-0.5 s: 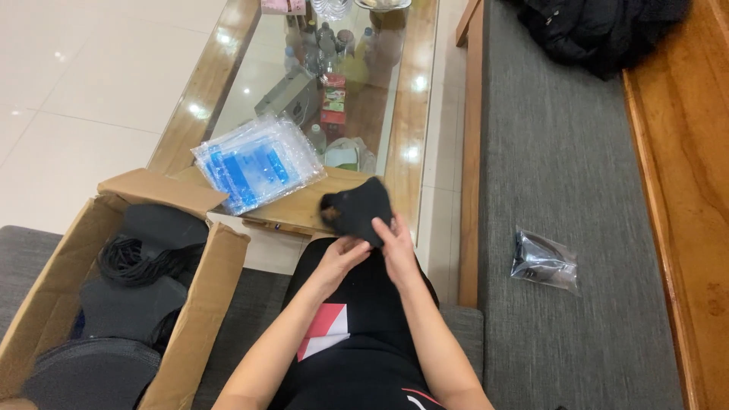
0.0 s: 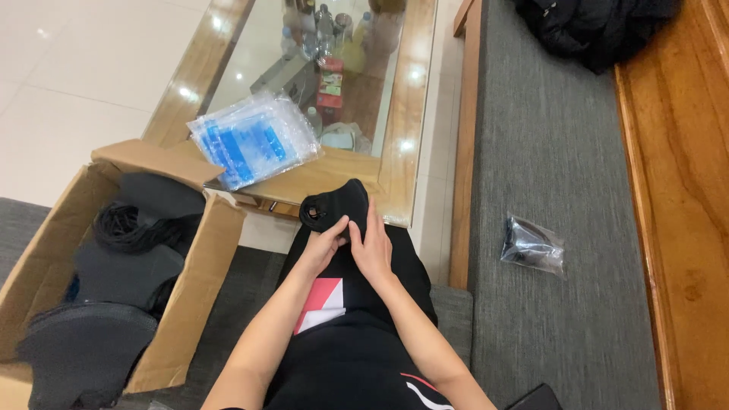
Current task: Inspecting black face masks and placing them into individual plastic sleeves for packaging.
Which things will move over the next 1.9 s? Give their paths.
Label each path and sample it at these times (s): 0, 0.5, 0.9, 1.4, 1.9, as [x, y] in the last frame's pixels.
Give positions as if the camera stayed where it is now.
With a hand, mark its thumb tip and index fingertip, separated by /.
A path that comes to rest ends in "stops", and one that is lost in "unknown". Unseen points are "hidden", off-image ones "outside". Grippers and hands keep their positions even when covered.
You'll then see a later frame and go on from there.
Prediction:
right hand: [351, 223]/[372, 200] [354, 225]/[369, 202] [358, 220]/[360, 213] [356, 222]/[356, 217] [399, 200]/[399, 200]

